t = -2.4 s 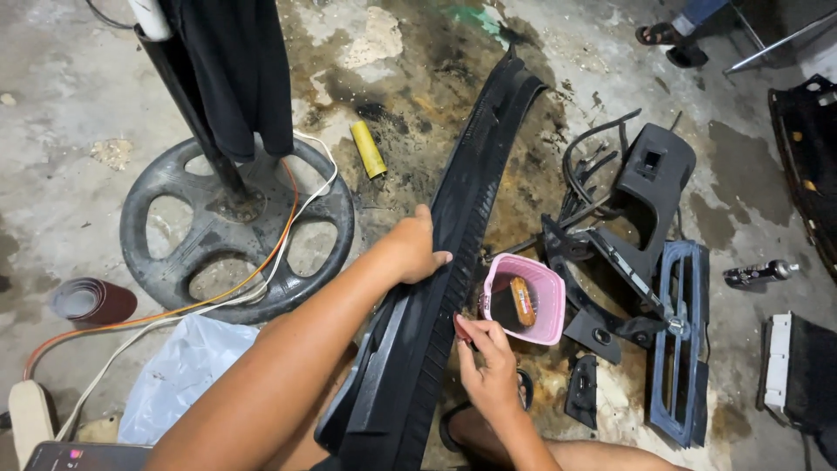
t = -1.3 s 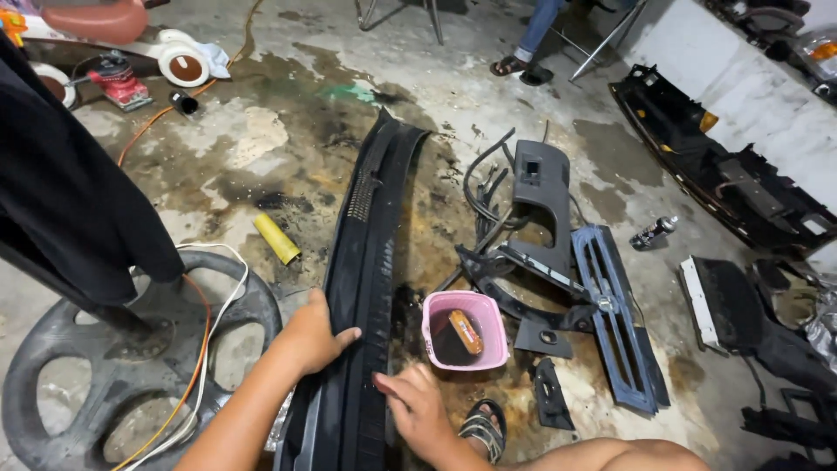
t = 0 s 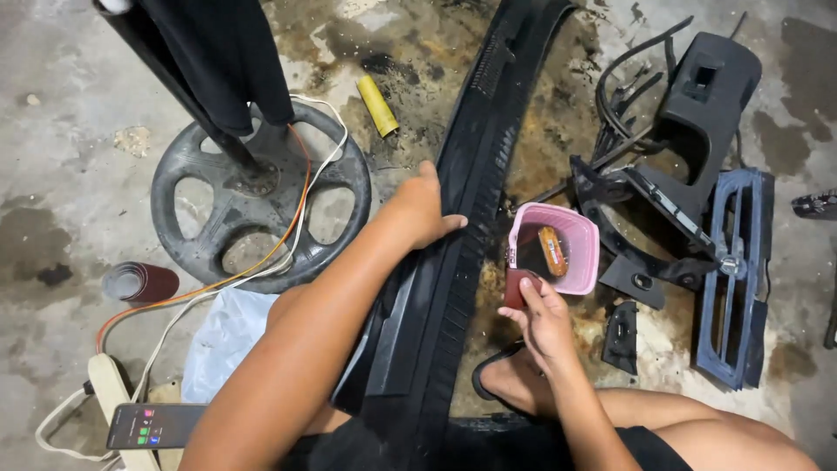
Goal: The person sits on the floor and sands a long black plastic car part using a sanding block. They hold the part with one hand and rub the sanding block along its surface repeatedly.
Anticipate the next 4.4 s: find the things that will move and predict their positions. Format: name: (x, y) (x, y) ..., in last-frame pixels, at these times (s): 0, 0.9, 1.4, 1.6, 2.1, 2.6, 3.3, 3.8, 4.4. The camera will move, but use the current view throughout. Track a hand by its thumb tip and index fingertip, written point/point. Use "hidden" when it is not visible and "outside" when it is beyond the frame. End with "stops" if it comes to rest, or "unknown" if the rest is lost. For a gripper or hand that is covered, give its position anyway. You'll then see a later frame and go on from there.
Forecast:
small reddish-brown sandpaper piece: (519, 287) (480, 279) (471, 270) (468, 272) (465, 267) (481, 292) (517, 285) (500, 290) (478, 287)
right hand: (525, 281)/(519, 274) (477, 286)/(472, 269) (474, 282)/(468, 263) (471, 283)/(464, 263) (467, 277)/(460, 259) (480, 300)/(477, 289) (527, 276)/(509, 278) (509, 289)/(494, 285) (474, 313)/(472, 284)

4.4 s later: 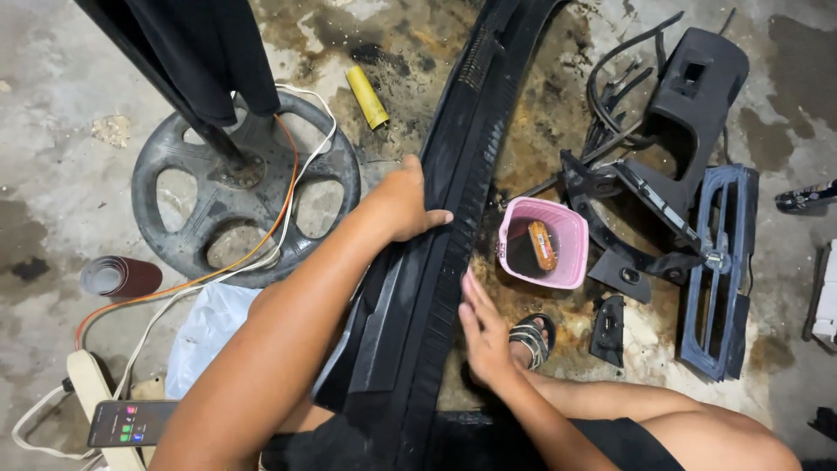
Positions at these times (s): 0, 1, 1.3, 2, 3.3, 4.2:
small reddish-brown sandpaper piece: (468, 281) (525, 235) (515, 240) (519, 256) (459, 221) (487, 253)
left hand: (447, 213)/(409, 177) (446, 210)/(409, 176) (447, 212)/(408, 174) (440, 217)/(398, 178) (442, 196)/(413, 170) (448, 198)/(414, 176)
right hand: (464, 307)/(463, 278) (545, 235)/(513, 225) (528, 237)/(513, 231) (514, 260)/(514, 252) (470, 222)/(459, 214) (482, 253)/(478, 241)

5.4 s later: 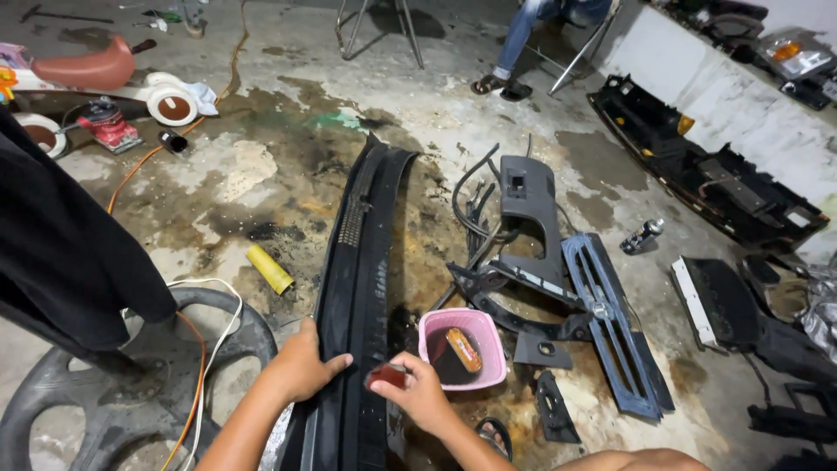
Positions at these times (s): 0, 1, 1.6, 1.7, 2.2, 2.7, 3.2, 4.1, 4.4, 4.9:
small reddish-brown sandpaper piece: (387, 378) (382, 372) (382, 372) (390, 377) (382, 370) (396, 375) (382, 373) (381, 399) (373, 392) (363, 386)
right hand: (371, 384)/(386, 378) (369, 381)/(383, 372) (365, 381)/(384, 373) (374, 384)/(391, 379) (368, 375)/(384, 374) (378, 386)/(394, 372) (369, 377)/(391, 376) (391, 407)/(378, 391) (381, 399)/(368, 391) (369, 391)/(354, 385)

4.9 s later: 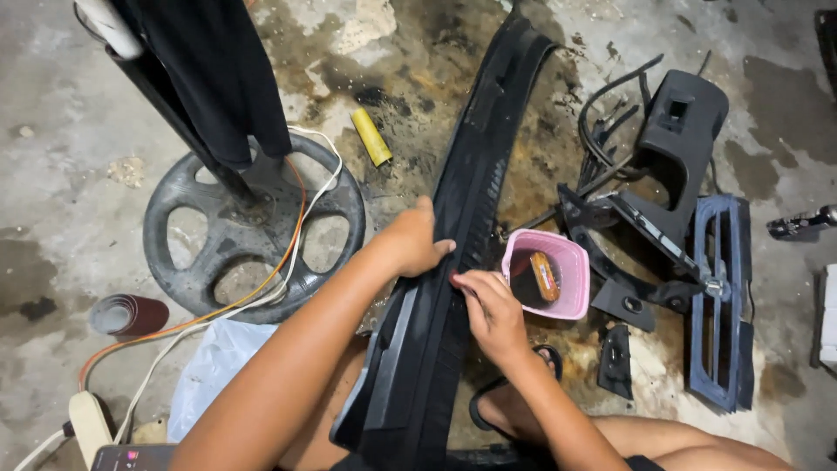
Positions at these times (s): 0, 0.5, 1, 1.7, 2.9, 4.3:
long black plastic car cowl panel: (459, 233) (459, 234) (463, 233) (459, 237) (442, 230) (413, 241)
small reddish-brown sandpaper piece: (459, 281) (458, 283) (464, 287) (512, 305) (512, 290) (524, 277)
left hand: (449, 241)/(423, 217) (453, 243)/(427, 218) (459, 245)/(436, 219) (456, 244)/(417, 219) (428, 193)/(415, 197) (430, 231)/(394, 181)
right hand: (464, 288)/(452, 278) (465, 287)/(454, 280) (473, 292)/(462, 283) (518, 302)/(515, 285) (502, 297)/(509, 279) (520, 290)/(527, 278)

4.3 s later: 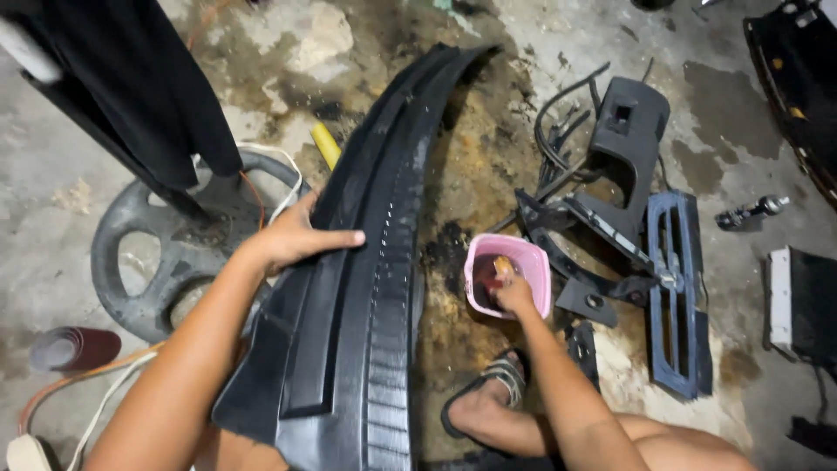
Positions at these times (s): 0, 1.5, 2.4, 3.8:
small reddish-brown sandpaper piece: (490, 280) (416, 222) (419, 363) (454, 187)
right hand: (487, 292)/(493, 281) (432, 241)/(409, 219) (433, 373)/(435, 374) (459, 188)/(459, 171)

